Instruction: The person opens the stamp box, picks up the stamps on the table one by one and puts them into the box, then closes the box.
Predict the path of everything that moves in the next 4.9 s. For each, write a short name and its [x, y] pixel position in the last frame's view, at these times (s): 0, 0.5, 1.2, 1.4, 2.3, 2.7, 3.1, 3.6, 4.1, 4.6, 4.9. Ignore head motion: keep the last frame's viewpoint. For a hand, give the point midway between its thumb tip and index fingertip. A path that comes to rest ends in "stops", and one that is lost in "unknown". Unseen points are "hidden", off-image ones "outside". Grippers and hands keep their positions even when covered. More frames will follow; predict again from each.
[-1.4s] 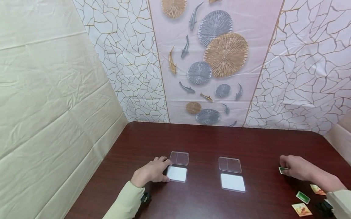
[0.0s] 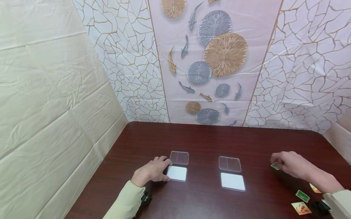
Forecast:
green stamp: [275, 166] [268, 165] [261, 164] [259, 164] [245, 161] [239, 161] [234, 161] [227, 160] [221, 160] [214, 158] [210, 159]
right hand: [275, 164] [268, 162] [262, 162] [259, 161] [245, 158] [239, 158] [234, 158] [227, 157] [222, 157] [216, 156] [212, 156]

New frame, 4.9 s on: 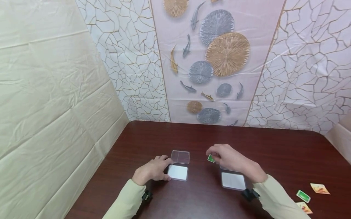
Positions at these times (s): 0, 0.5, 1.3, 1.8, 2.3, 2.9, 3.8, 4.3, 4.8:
green stamp: [211, 159] [204, 162] [195, 164] [189, 165] [184, 166] [177, 169] [173, 169] stops
right hand: [213, 156] [206, 159] [196, 161] [192, 163] [187, 163] [181, 166] [178, 167] stops

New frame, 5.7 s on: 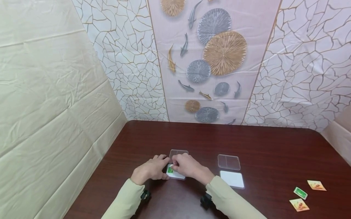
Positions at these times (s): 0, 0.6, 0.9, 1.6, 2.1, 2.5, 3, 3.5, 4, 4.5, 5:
right hand: [177, 167] [184, 168] [189, 168] [198, 168] [206, 170] [213, 171] [222, 171] [230, 171] [238, 173] [254, 172] [266, 171]

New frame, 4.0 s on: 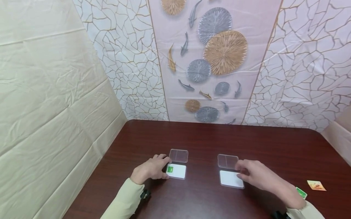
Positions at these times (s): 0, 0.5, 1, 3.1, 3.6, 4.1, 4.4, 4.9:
green stamp: [301, 193] [301, 193] [301, 193] hidden [299, 192] [300, 190] [297, 185] [289, 180]
right hand: [238, 173] [254, 172] [266, 171] unknown

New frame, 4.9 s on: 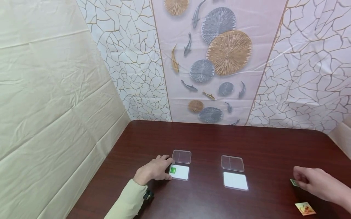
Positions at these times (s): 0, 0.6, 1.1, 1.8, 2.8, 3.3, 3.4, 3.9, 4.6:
green stamp: [295, 182] [285, 174] [273, 171] [254, 168] [226, 168] [215, 168] [213, 168] [204, 168] [191, 169]
right hand: [299, 180] [289, 175] [277, 171] [258, 167] [231, 166] [220, 167] [218, 167] [208, 167] [195, 167]

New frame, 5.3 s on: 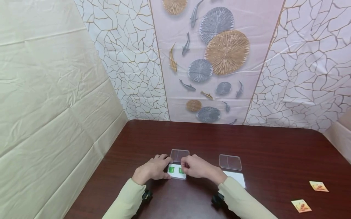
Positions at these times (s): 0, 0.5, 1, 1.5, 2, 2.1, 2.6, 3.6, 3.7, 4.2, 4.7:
left hand: [175, 170] [175, 170] [175, 170] [174, 168] [180, 166] [181, 165] [191, 163] [211, 166] [214, 166] [220, 171] [224, 175]
right hand: [188, 169] [188, 168] [188, 168] [192, 167] [199, 169] [201, 169] [212, 169] [244, 175] [249, 176] [266, 184] [281, 192]

